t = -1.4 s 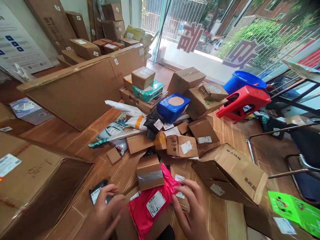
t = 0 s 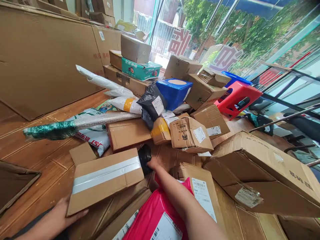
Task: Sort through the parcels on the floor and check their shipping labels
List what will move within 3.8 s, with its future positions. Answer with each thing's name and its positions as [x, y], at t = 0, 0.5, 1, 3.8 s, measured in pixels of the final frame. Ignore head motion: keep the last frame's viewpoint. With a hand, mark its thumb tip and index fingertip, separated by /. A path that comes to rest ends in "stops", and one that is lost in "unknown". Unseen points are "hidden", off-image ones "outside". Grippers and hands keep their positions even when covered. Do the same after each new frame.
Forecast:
black plastic mailer: [145, 159] [142, 226] outside hidden
left hand: [86, 207]/[87, 199] outside/[51, 230] outside outside
right hand: [148, 163]/[148, 160] [140, 229]/[136, 214] outside [184, 237]/outside

